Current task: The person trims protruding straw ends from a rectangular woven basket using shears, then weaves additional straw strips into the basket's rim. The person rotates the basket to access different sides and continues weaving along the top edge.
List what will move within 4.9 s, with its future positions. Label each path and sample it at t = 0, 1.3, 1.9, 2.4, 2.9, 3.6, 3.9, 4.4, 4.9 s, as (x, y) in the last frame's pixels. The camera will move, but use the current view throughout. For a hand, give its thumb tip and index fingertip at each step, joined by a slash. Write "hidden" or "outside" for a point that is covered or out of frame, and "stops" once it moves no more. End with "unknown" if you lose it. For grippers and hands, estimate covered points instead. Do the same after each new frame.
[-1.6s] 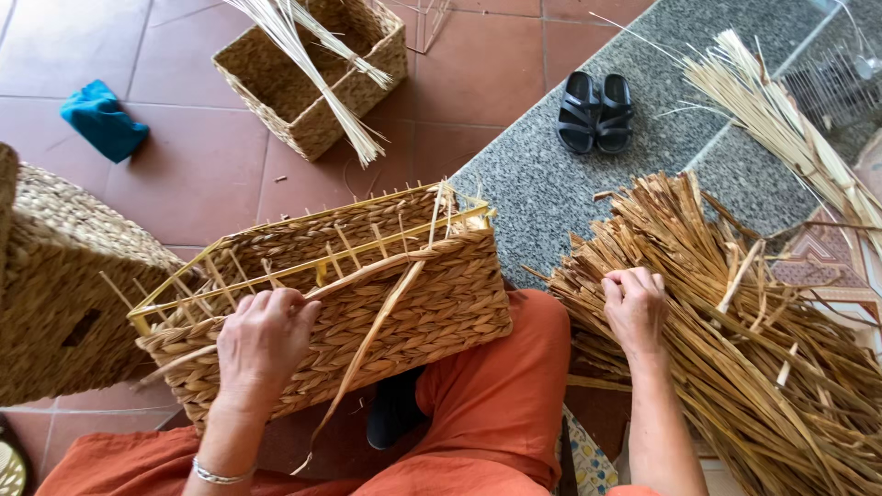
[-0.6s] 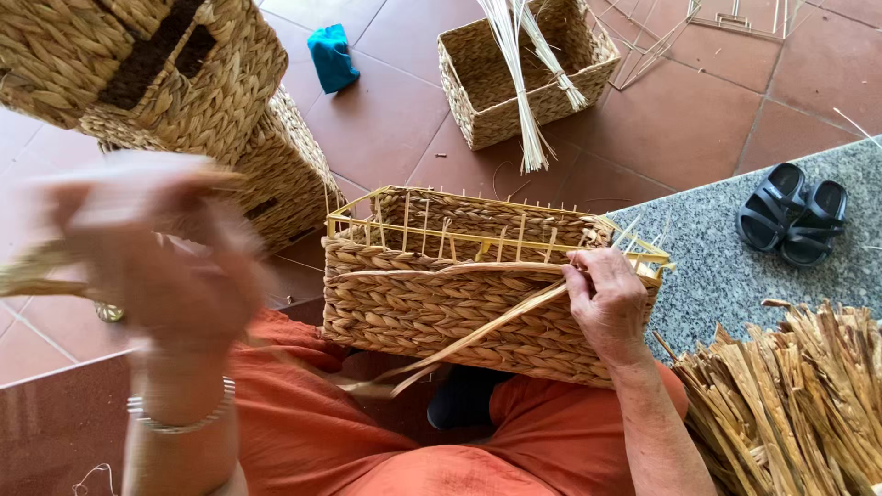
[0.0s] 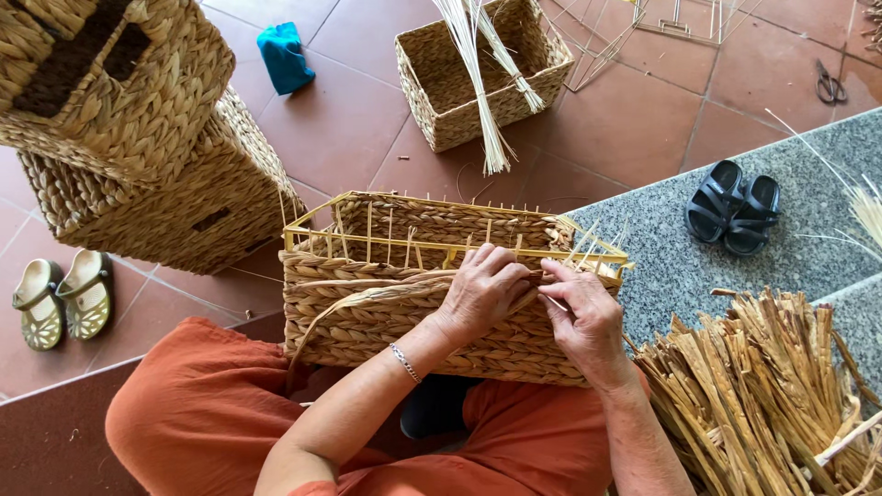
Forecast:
long dried straw strip: (372, 293) (391, 300) (369, 260) (349, 303) (366, 293) (383, 298) (401, 292) (411, 295) (367, 316)
left hand: (527, 287)/(524, 275) (496, 275)/(497, 244) (483, 294)/(482, 268) (432, 307)/(434, 299) (440, 331)/(438, 306) (442, 335)/(448, 321) (401, 336)/(390, 333) (382, 227)/(372, 212) (481, 256)/(481, 233)
right hand: (542, 294)/(544, 286) (534, 281)/(526, 270) (516, 283)/(511, 275) (513, 263)/(519, 266) (511, 263)/(523, 266) (516, 265)/(532, 264) (512, 265)/(502, 257) (506, 288)/(502, 266) (516, 273)/(514, 263)

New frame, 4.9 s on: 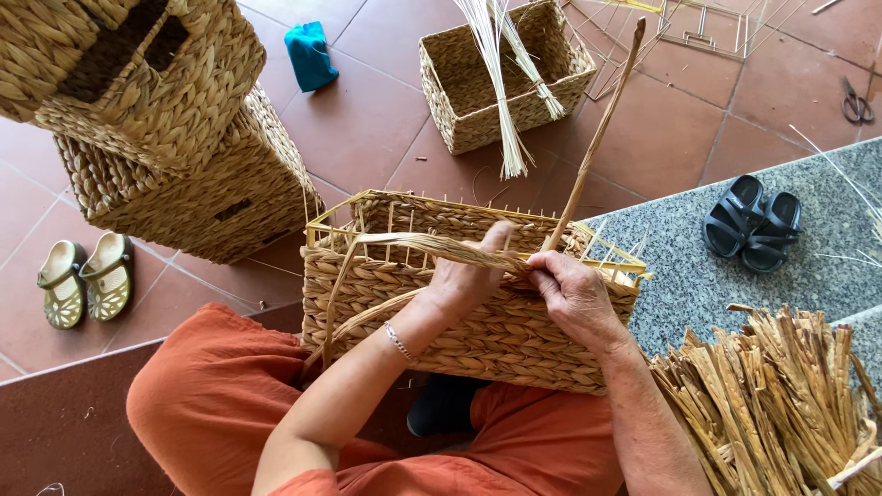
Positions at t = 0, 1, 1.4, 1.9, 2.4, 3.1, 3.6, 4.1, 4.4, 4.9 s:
long dried straw strip: (383, 309) (499, 295) (453, 341) (406, 317) (441, 322) (415, 338) (442, 322) (347, 281) (305, 242) hidden
left hand: (497, 256)/(498, 233) (466, 302)/(467, 297) (423, 295)/(447, 276) (446, 279)/(451, 252) (490, 279)/(488, 275) (406, 303)/(406, 304) (419, 343)/(403, 322) (290, 285)/(283, 275) (169, 193)/(158, 202) (469, 297)/(481, 273)
right hand: (532, 273)/(530, 263) (517, 268)/(519, 267) (513, 264)/(524, 258) (504, 284)/(499, 263) (513, 266)/(512, 258) (489, 264)/(499, 268) (484, 261)/(484, 261) (483, 287)/(481, 269) (478, 293)/(492, 285) (483, 303)/(495, 302)

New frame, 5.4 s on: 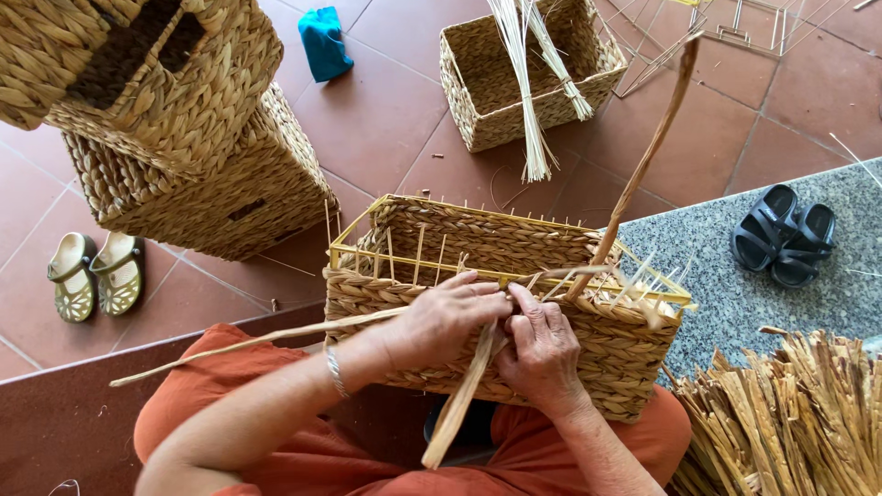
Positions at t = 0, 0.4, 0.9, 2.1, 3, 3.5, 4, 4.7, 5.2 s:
unfinished woven basket with yellow frame: (496, 306) (503, 309) (512, 312) (503, 306) (490, 312) (524, 307) stops
left hand: (478, 329)/(503, 309) (489, 266)/(503, 271) (472, 251)/(466, 256) (466, 267)/(465, 263) (419, 277)/(416, 267) (463, 236)/(467, 232) (478, 300)/(469, 299) (409, 354)/(407, 337) (432, 329)/(469, 309)
right hand: (500, 327)/(515, 323) (495, 333)/(512, 329) (514, 335)/(525, 318) (516, 310)/(528, 284) (671, 305)/(665, 285) (696, 288)/(697, 280) (701, 298)/(719, 295) (525, 259)/(524, 255) (522, 273)/(515, 259)

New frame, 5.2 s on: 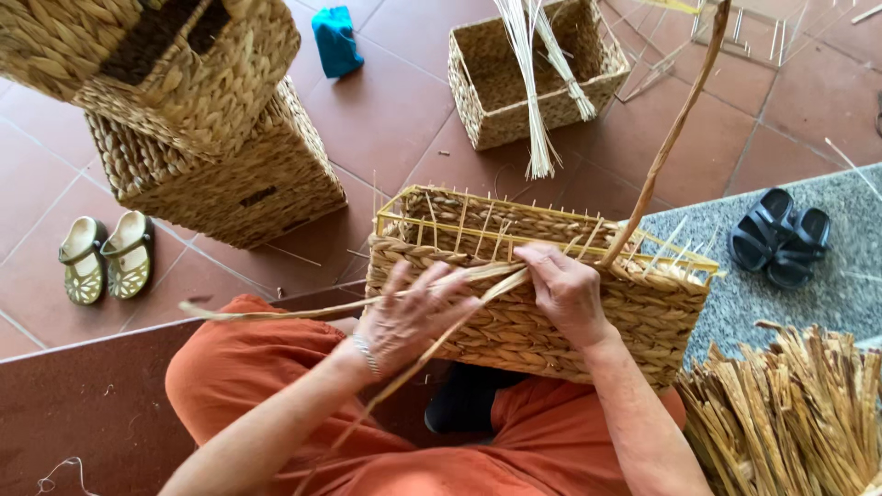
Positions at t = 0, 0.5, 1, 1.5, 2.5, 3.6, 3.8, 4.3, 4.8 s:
left hand: (439, 315)/(476, 295) (500, 259)/(500, 251) (495, 282)/(515, 258) (451, 277)/(445, 254) (497, 243)/(498, 233) (418, 283)/(423, 259) (415, 302)/(408, 300) (462, 254)/(470, 232) (471, 280)/(472, 272)
right hand: (528, 261)/(522, 246) (530, 258)/(525, 250) (524, 259)/(518, 253) (521, 248)/(530, 245) (513, 258)/(508, 250) (501, 244)/(508, 225) (495, 245)/(486, 232) (495, 250)/(491, 243) (481, 246)/(476, 241)

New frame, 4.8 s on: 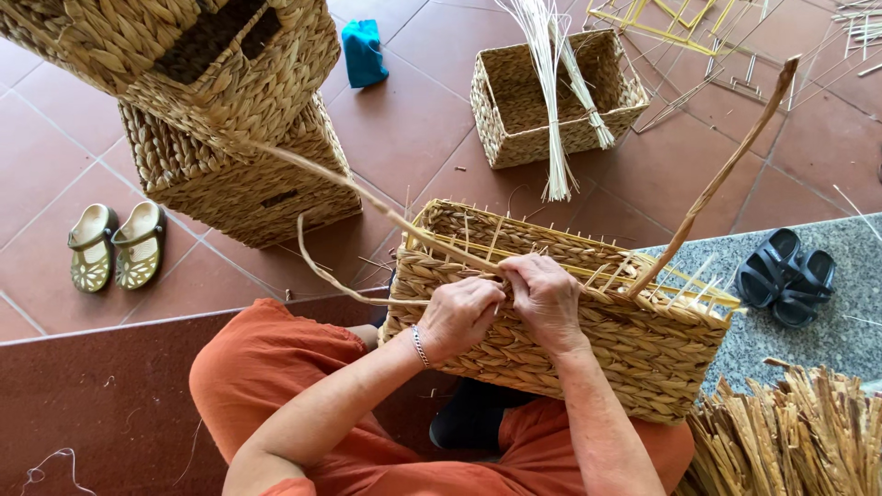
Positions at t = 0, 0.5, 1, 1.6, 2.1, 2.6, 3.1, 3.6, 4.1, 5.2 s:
long dried straw strip: hidden hidden hidden (749, 415) (721, 399) (455, 352) (261, 192) (312, 232) (306, 244) (306, 273)
left hand: (498, 303)/(500, 295) (437, 272)/(443, 267) (428, 303)/(436, 289) (429, 304)/(434, 291) (480, 322)/(481, 301) (317, 249)/(340, 241) (420, 229)/(426, 224) (507, 274)/(503, 266) (436, 309)/(442, 292) (484, 267)/(488, 262)
right hand: (510, 270)/(505, 264) (512, 261)/(513, 262) (503, 270)/(499, 258) (756, 419)/(763, 418) (732, 415)/(733, 409) (526, 310)/(524, 297) (516, 262)/(520, 256) (521, 286)/(522, 281) (513, 255)/(510, 255) (508, 261)/(503, 252)

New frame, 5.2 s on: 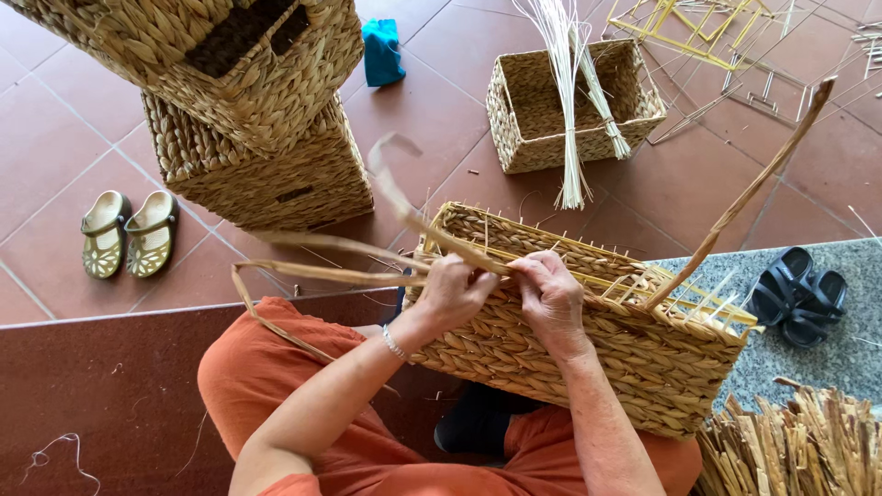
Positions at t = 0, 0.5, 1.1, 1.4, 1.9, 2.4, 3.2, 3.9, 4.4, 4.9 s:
long dried straw strip: (314, 273) (316, 304) (309, 304) (312, 307) (314, 249) (325, 223) (304, 266) (311, 246) (301, 264) (294, 322)
left hand: (492, 275)/(496, 271) (480, 286)/(481, 261) (444, 281)/(452, 269) (418, 276)/(434, 261) (441, 261)/(443, 253) (495, 243)/(492, 235) (424, 273)/(418, 271) (435, 294)/(430, 277) (466, 267)/(466, 257) (470, 295)/(477, 278)
right hand: (516, 271)/(512, 262) (503, 275)/(500, 268) (503, 264)/(509, 266) (502, 260)/(511, 262) (497, 281)/(493, 263) (506, 271)/(498, 257) (496, 256)/(498, 259) (485, 284)/(479, 257) (492, 269)/(485, 254) (479, 263)/(476, 254)

